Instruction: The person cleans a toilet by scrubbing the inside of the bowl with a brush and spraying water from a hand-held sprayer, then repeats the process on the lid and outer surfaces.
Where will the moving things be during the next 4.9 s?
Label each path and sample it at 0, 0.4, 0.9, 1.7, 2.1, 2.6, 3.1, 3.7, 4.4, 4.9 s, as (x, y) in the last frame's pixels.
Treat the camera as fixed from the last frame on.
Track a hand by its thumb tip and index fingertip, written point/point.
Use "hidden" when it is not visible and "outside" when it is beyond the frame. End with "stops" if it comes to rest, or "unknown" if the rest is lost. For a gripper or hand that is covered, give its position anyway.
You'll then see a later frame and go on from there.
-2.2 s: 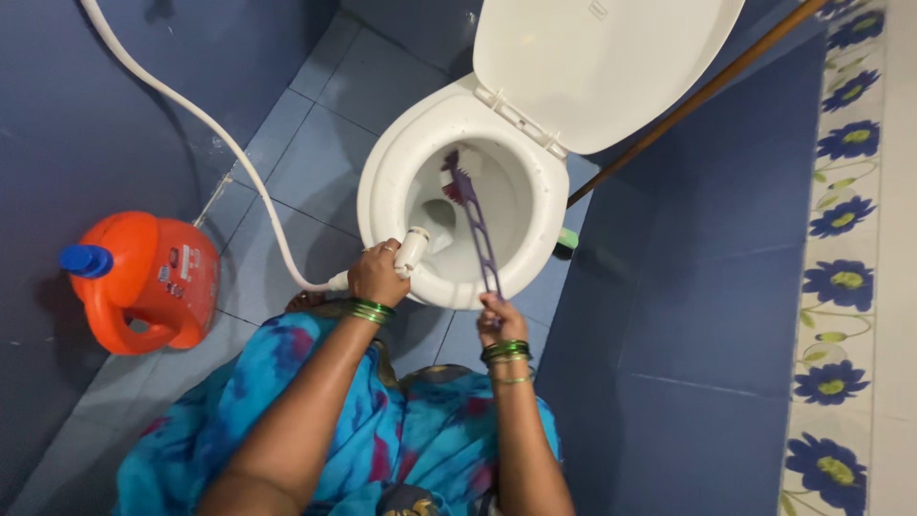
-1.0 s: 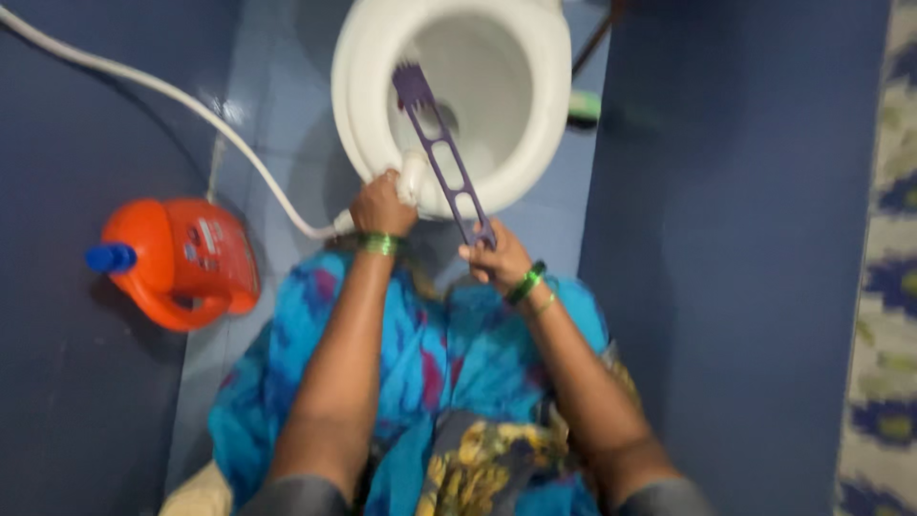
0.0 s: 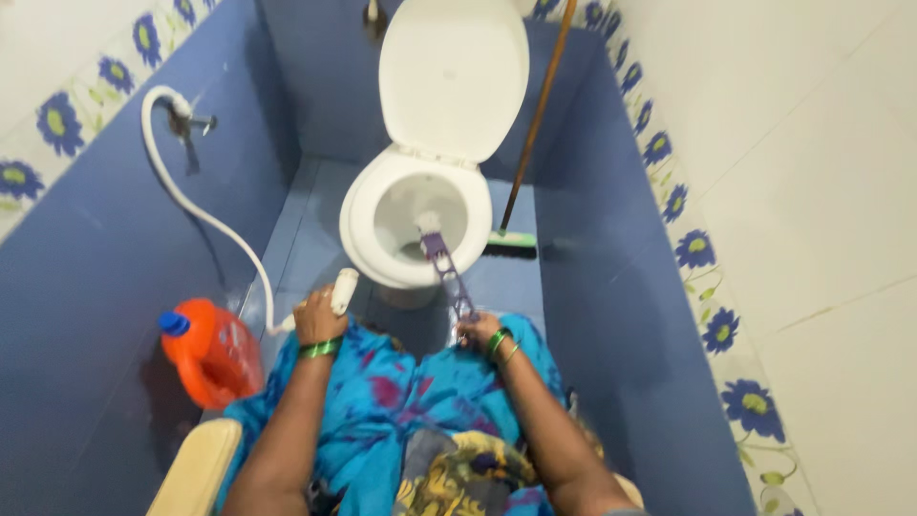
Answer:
purple toilet brush: (446, 267) (437, 242) (466, 162) (591, 9) outside (568, 24) (577, 38) (564, 108) (535, 183) (474, 245)
white hand-held sprayer with hose: (342, 292) (348, 234) (382, 216) (368, 209) (369, 208) (368, 206) (369, 207) (353, 222) (372, 245) (373, 259)
white toilet lid: (453, 77) (453, 77) (453, 77) (453, 77) (453, 77) (453, 77) (455, 6) (450, 40) (416, 174) (416, 174)
left hand: (339, 310)/(334, 286) (364, 244)/(343, 242) (397, 224)/(375, 219) (377, 213)/(362, 209) (376, 212)/(365, 208) (376, 211)/(362, 207) (374, 216)/(362, 208) (357, 230)/(347, 218) (363, 256)/(363, 246) (368, 262)/(365, 258)
right hand: (455, 324)/(456, 327) (452, 300)/(455, 285) (478, 285)/(470, 266) (600, 95)/(606, 92) (603, 57)/(606, 53) (592, 75)/(599, 70) (601, 102)/(610, 93) (582, 182)/(583, 174) (529, 288)/(541, 272) (537, 306)/(561, 289)

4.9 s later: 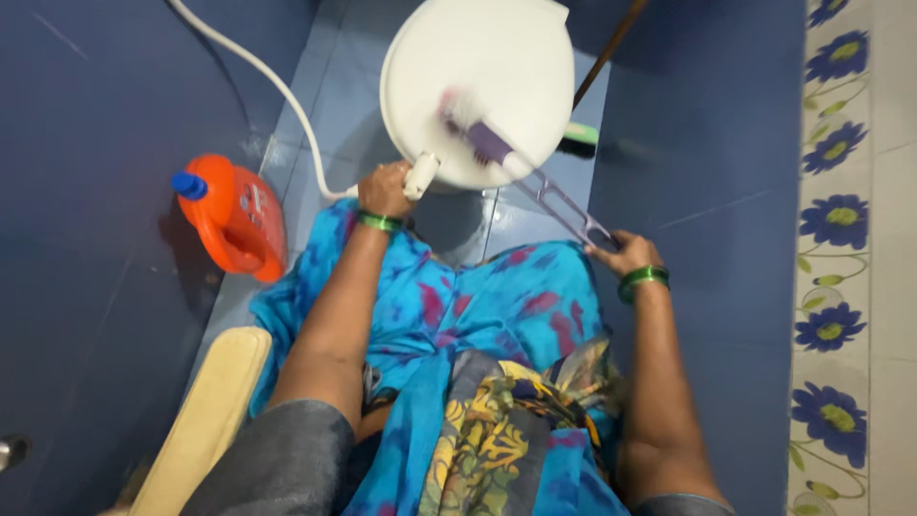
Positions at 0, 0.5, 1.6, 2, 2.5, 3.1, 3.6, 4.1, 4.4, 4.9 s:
purple toilet brush: (527, 175) (549, 128) (581, 149) (496, 152) (500, 63) (588, 87) (529, 176) (521, 155) (568, 142) (593, 165)
white hand-held sprayer with hose: (420, 176) (423, 168) (420, 149) (421, 146) (416, 146) (415, 143) (410, 144) (416, 160) (422, 185) (419, 184)
left hand: (413, 178)/(411, 173) (412, 173)/(412, 163) (413, 158)/(410, 144) (414, 157)/(411, 146) (410, 157)/(406, 142) (409, 155)/(404, 142) (418, 151)/(400, 143) (414, 172)/(408, 161) (412, 190)/(410, 188) (408, 186)/(405, 187)
right hand: (586, 250)/(613, 236) (575, 209)/(600, 197) (608, 221)/(636, 206) (572, 211)/(591, 187) (521, 153)/(545, 145) (593, 173)/(622, 173) (594, 245)/(616, 218) (559, 245)/(585, 229) (564, 232)/(600, 216) (597, 249)/(632, 232)

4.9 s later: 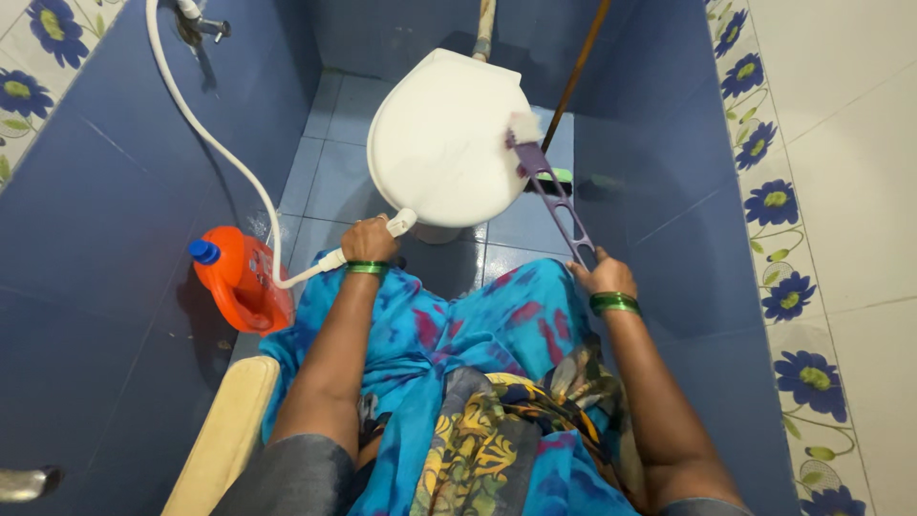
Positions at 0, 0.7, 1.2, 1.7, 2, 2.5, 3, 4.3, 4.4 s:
purple toilet brush: (550, 191) (529, 186) (477, 202) (517, 179) (419, 177) (451, 187) (481, 116) (548, 225) (557, 210)
white hand-held sprayer with hose: (397, 225) (448, 230) (380, 202) (391, 210) (385, 209) (385, 205) stops
left hand: (387, 227)/(384, 229) (436, 223)/(433, 228) (375, 214)/(368, 206) (384, 222)/(377, 210) (383, 222)/(372, 204) (385, 218)/(374, 200) (381, 219)/(370, 201) (388, 211)/(371, 206) (388, 212)/(370, 207)
right hand: (565, 265)/(597, 246) (575, 266)/(592, 241) (545, 276)/(553, 245) (526, 257)/(550, 236) (470, 252)/(484, 225) (473, 275)/(493, 254) (485, 191)/(508, 176) (608, 305)/(618, 271) (601, 296)/(616, 263)

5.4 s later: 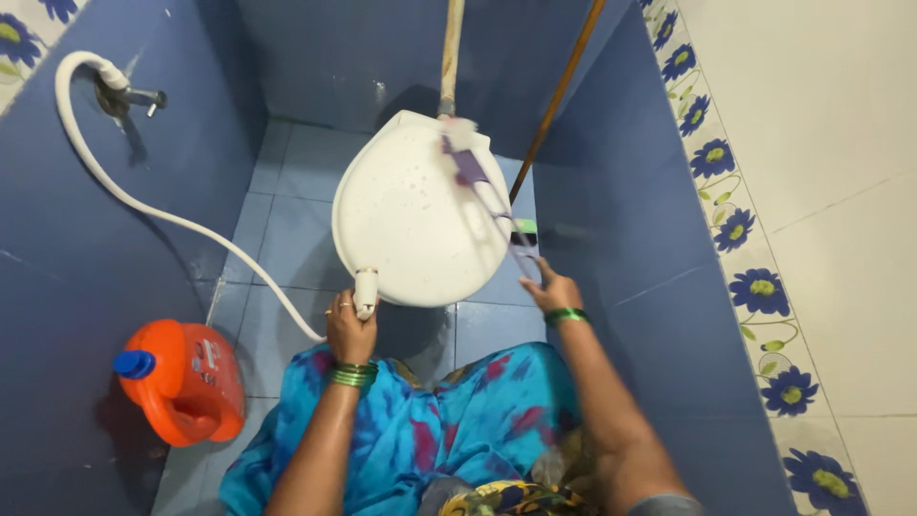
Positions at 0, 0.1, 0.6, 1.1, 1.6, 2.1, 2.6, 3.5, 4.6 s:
purple toilet brush: (491, 201) (458, 198) (510, 277) (443, 232) (512, 227) (514, 257) (435, 189) (499, 203) (450, 251)
right hand: (521, 283)/(538, 260) (496, 278)/(509, 253) (585, 341)/(588, 308) (508, 305)/(514, 276) (555, 309)/(571, 284) (569, 332)/(578, 302) (480, 265)/(491, 239) (533, 289)/(550, 265) (527, 321)/(530, 290)

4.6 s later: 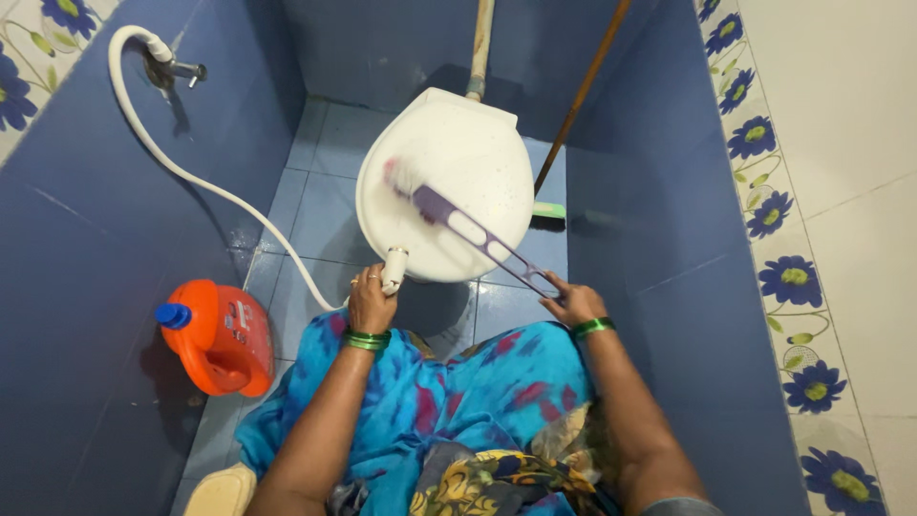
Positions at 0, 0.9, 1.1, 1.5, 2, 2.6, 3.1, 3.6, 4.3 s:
purple toilet brush: (468, 229) (551, 257) (500, 249) (430, 202) (495, 252) (516, 189) (423, 236) (453, 244) (474, 140)
right hand: (543, 303)/(548, 272) (616, 336)/(626, 306) (571, 320)/(583, 293) (491, 266)/(506, 248) (490, 361)/(521, 344) (511, 276)/(534, 268) (475, 330)/(491, 299) (479, 343)/(500, 313) (481, 218)/(504, 188)

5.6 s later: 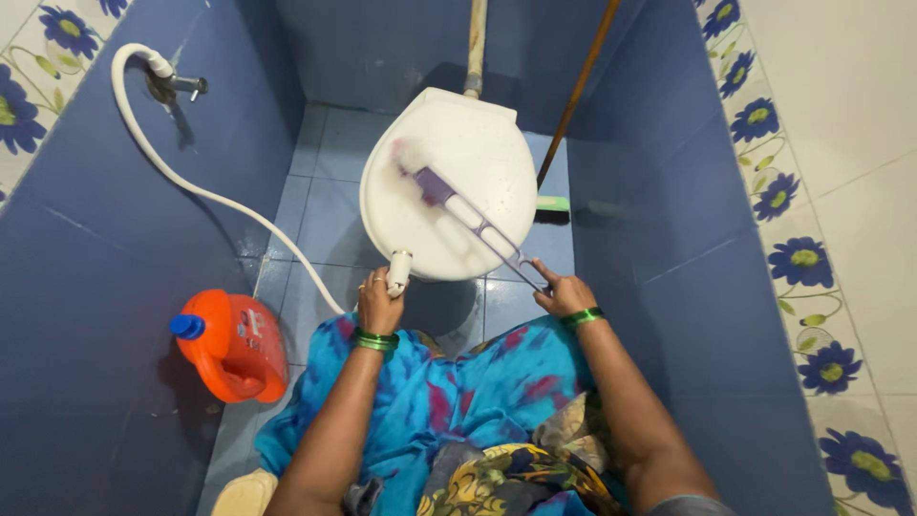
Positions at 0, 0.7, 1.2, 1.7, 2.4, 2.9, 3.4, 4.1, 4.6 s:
purple toilet brush: (466, 214) (522, 217) (555, 271) (484, 206) (551, 216) (481, 257) (528, 174) (568, 262) (469, 229)
white hand-held sprayer with hose: (398, 272) (402, 287) (407, 280) (409, 289) (415, 284) (404, 275) (398, 271) stops
left hand: (405, 280)/(389, 268) (410, 294)/(395, 283) (413, 289)/(398, 277) (415, 296)/(402, 282) (408, 300)/(405, 282) (410, 286)/(395, 274) (394, 284)/(385, 269) (405, 274)/(390, 257) (405, 278)/(391, 261)
right hand: (539, 293)/(535, 257) (578, 305)/(588, 270) (632, 344)/(640, 307) (533, 286)/(547, 258) (594, 299)/(609, 273) (569, 307)/(567, 276) (563, 259)/(579, 238) (635, 333)/(647, 305) (541, 297)/(549, 268)

